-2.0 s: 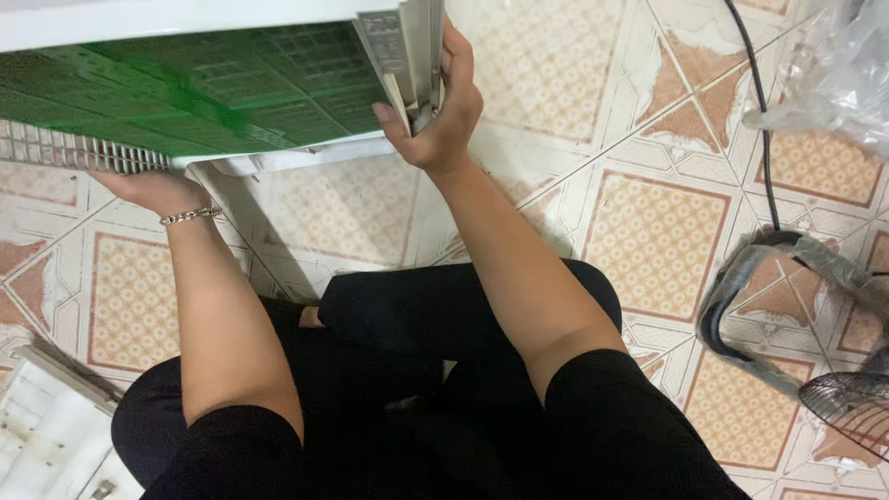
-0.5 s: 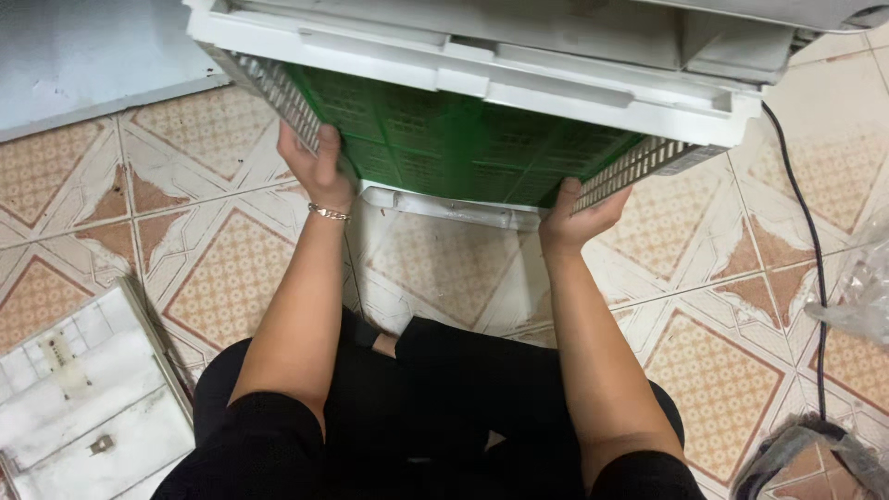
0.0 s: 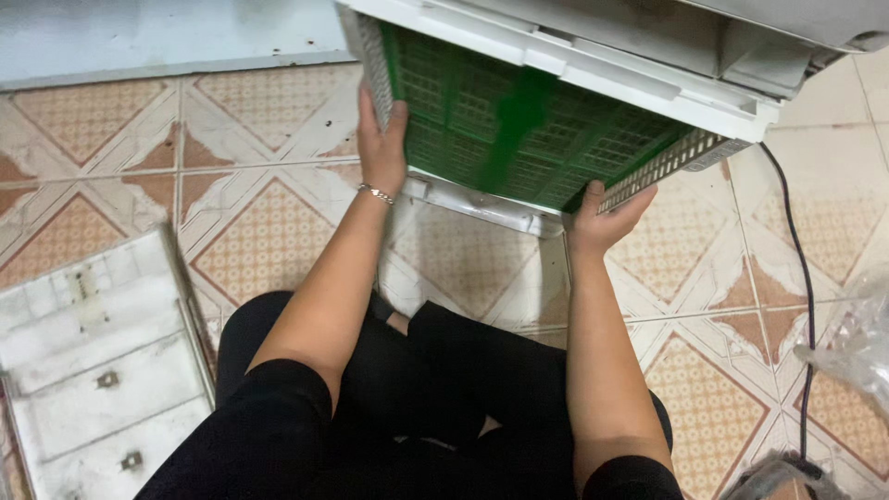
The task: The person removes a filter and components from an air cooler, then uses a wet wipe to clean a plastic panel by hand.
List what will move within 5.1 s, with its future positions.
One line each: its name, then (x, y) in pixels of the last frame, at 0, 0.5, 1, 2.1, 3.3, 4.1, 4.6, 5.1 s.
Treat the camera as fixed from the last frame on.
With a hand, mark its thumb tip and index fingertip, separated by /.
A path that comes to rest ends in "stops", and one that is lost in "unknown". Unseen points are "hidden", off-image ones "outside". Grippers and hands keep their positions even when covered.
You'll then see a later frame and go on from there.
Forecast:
white filter frame with green mesh: (521, 128) (503, 109) (538, 119) (526, 128) (536, 297) (674, 314) stops
gray and blue pleated filter sheet: hidden hidden hidden hidden (519, 118) (539, 125) (553, 130) (542, 137)
left hand: (404, 85)/(371, 51) (211, 300)/(167, 298) (211, 392)/(184, 363) (395, 45)/(384, 70) (415, 289)/(414, 273) unknown
right hand: (602, 173)/(672, 174) (562, 166)/(662, 174) (611, 157)/(645, 160) (604, 194)/(618, 202) (611, 322)/(680, 285) (776, 355)/(798, 352) (795, 365)/(827, 366) (820, 394)/(837, 375)

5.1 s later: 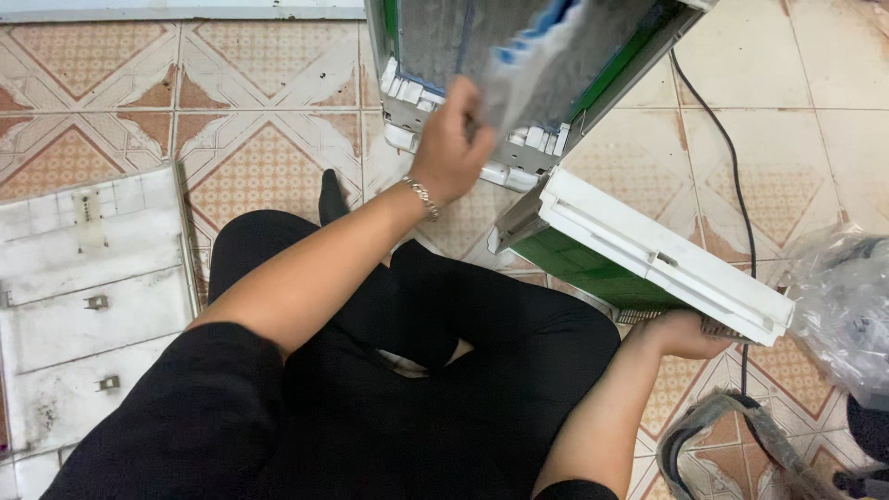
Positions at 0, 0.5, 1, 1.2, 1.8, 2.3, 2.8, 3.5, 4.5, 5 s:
white filter frame with green mesh: (639, 264) (641, 276) (627, 319) (627, 324) (626, 326) (613, 329) (643, 317) (665, 263) (672, 264) (672, 264)
gray and blue pleated filter sheet: (521, 58) (500, 62) (500, 62) (500, 62) (500, 62) (500, 62) (500, 62) (500, 62) (504, 7) (527, 4)
left hand: (484, 123)/(482, 115) (500, 243)/(516, 255) (381, 237)/(384, 227) (390, 244)/(395, 235) (387, 266)/(385, 262) (379, 260)/(385, 255) (381, 268)/(393, 250) (384, 260)/(398, 247) (463, 185)/(479, 173) (645, 97)/(654, 68)
right hand: (757, 324)/(773, 309) (742, 307)/(771, 307) (739, 341)/(750, 346) (698, 342)/(749, 393) (559, 345)/(561, 344) (555, 337)/(608, 344) (657, 349)/(666, 311) (598, 312)/(633, 270) (602, 83)/(618, 87) (660, 82)/(630, 103)

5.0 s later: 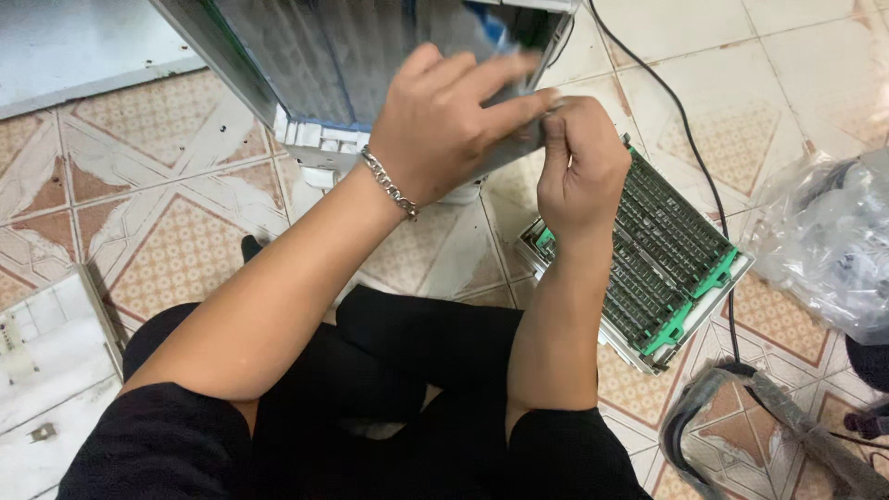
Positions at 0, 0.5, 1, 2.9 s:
gray and blue pleated filter sheet: (382, 62) (373, 73) (366, 79) (434, 104)
left hand: (549, 135)/(550, 100) (510, 75)/(499, 125) (525, 113)/(499, 128) (382, 119)/(376, 140)
right hand: (558, 119)/(536, 139) (553, 122)/(532, 132) (536, 119)/(517, 132) (434, 166)/(413, 154)

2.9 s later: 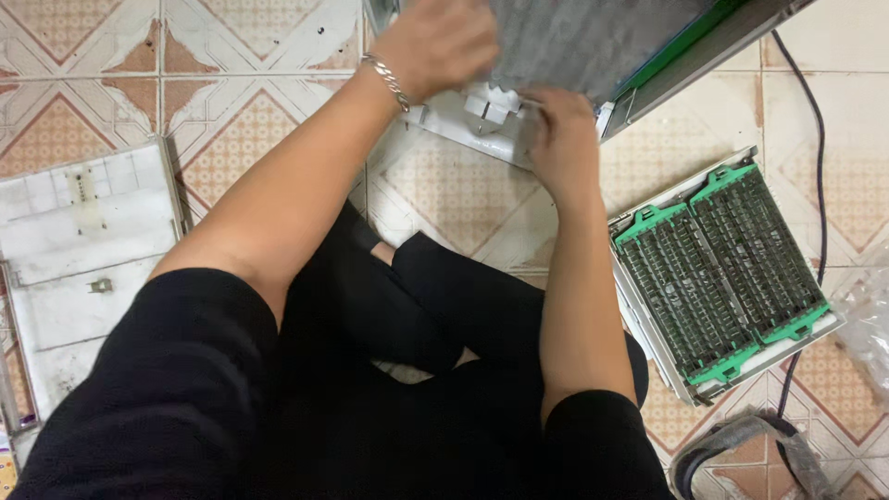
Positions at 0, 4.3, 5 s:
gray and blue pleated filter sheet: (569, 42) (559, 37) outside
left hand: (507, 44)/(491, 68) (415, 37)/(416, 37) outside
right hand: (539, 115)/(521, 96) (451, 39)/(462, 31) outside

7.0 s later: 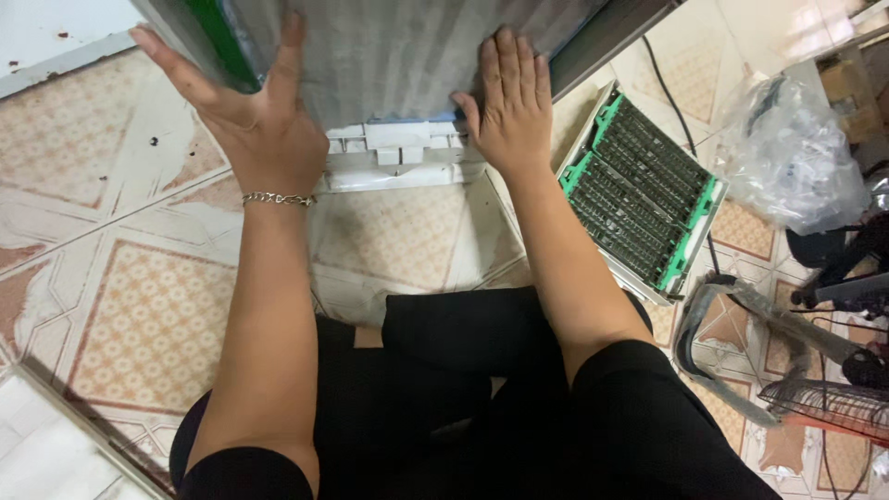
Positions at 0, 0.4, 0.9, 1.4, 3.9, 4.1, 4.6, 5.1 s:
white filter frame with green mesh: (639, 192) (639, 192) (639, 192) (639, 192) (639, 192) (639, 192) (624, 194) (664, 217)
gray and blue pleated filter sheet: (410, 53) (390, 50) (411, 22) (386, 25) (422, 132) stops
left hand: (239, 88)/(299, 2) (277, 81)/outside (257, 82)/(232, 1) (288, 74)/outside unknown
right hand: (451, 96)/(486, 40) (449, 117)/(486, 63) (252, 23)/outside (265, 13)/outside (540, 206)/(537, 191) (659, 211)/(675, 209) (655, 251)/(652, 265) (709, 256)/(729, 253)

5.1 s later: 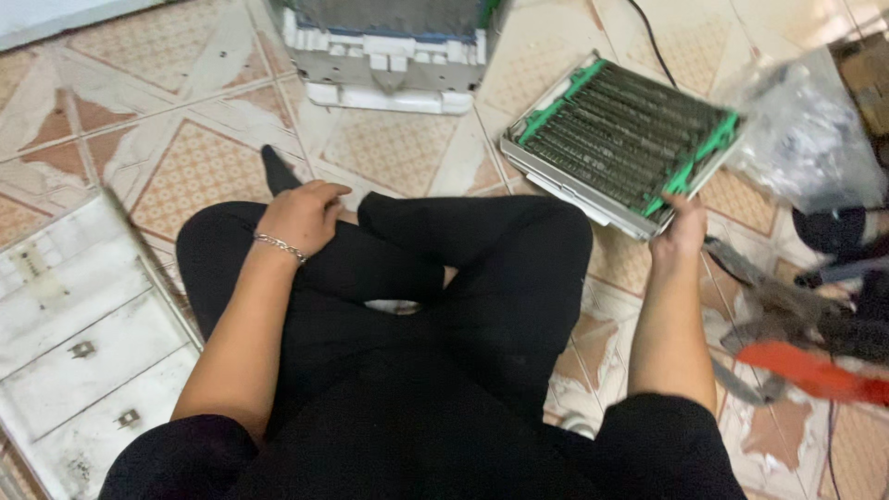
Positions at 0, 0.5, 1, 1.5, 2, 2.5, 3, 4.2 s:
white filter frame with green mesh: (622, 142) (769, 146) (527, 266) (534, 120) (465, 160) (477, 170) (419, 258) (335, 251)
left hand: (339, 209)/(349, 195) (363, 220)/(372, 208) (457, 258)/(437, 202) (386, 96)/(351, 10) (302, 155)/(302, 142) (343, 179)/(332, 99) (378, 318)/(467, 291) (270, 326)/(256, 322)
right hand: (663, 179)/(683, 178) (709, 273)/(765, 272) (568, 390)/(572, 402) (630, 286)/(736, 250) (592, 286)/(648, 207) (611, 270)/(602, 226) (675, 157)/(601, 127) (425, 367)/(441, 329)

